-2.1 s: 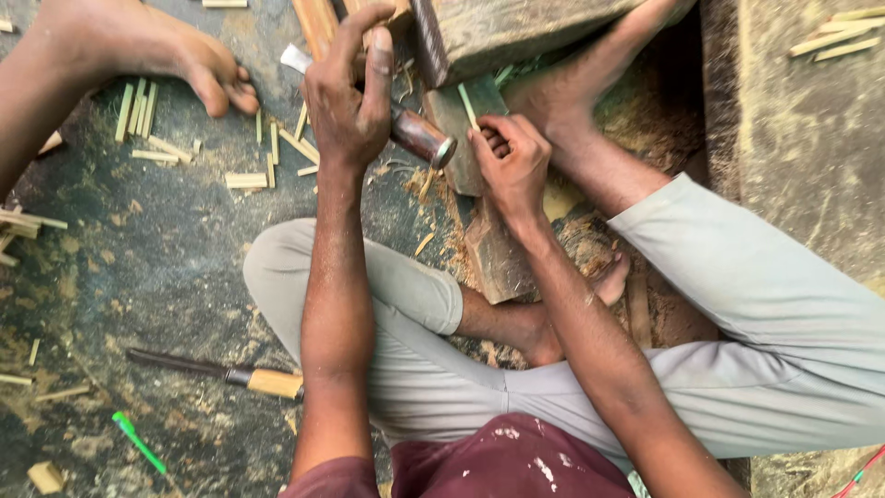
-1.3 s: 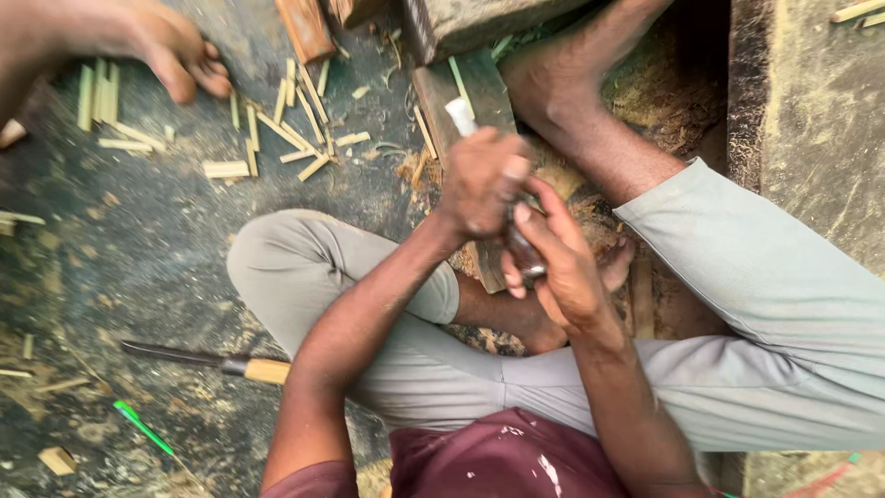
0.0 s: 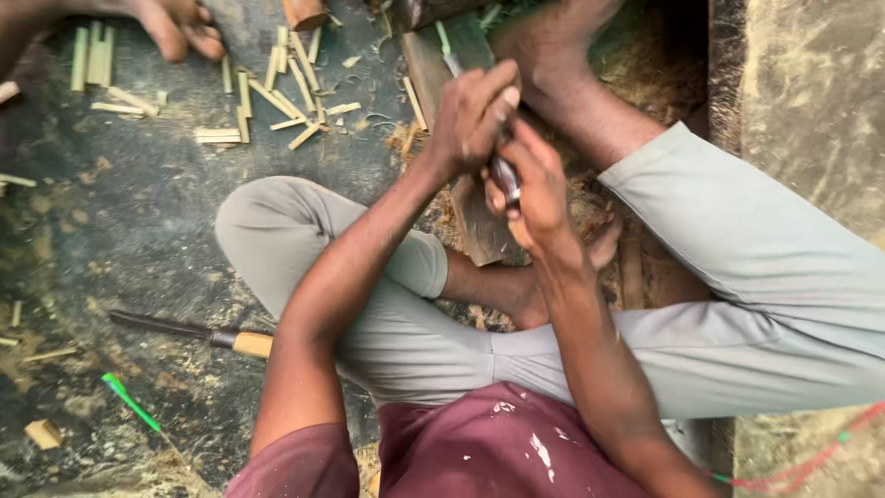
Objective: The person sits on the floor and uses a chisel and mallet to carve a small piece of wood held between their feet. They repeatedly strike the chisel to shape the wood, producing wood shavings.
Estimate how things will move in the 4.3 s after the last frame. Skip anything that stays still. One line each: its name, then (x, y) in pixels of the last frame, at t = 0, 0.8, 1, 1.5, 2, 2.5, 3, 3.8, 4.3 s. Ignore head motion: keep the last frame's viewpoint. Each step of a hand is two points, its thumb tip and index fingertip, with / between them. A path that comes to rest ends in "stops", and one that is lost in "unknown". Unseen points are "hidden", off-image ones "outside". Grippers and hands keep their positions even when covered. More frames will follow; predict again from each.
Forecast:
left hand: (516, 95)/(511, 87) (518, 100)/(511, 105) (519, 99)/(509, 105) (517, 111)/(501, 108) (524, 118)/(508, 121) (523, 102)/(507, 110) (513, 109)/(495, 111) (529, 91)/(518, 92) (525, 100)/(521, 80)
right hand: (506, 137)/(491, 112) (509, 142)/(492, 125) (508, 141)/(492, 122) (504, 150)/(488, 127) (518, 169)/(501, 147) (512, 154)/(495, 135) (503, 149)/(489, 133) (507, 141)/(489, 117) (500, 125)/(486, 103)

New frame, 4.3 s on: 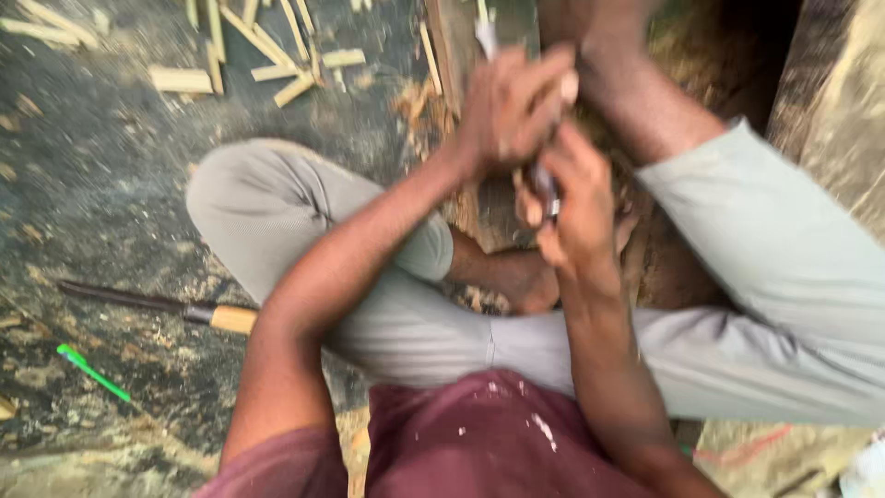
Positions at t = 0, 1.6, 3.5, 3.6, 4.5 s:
chisel with dark wooden handle: (520, 122) (329, 30) hidden (492, 121) (504, 141)
left hand: (570, 90)/(568, 63) outside unknown
right hand: (541, 125)/(525, 93) (524, 67)/(530, 44) (512, 74)/(513, 66) (552, 112)/(515, 115) (518, 162)/(506, 135)

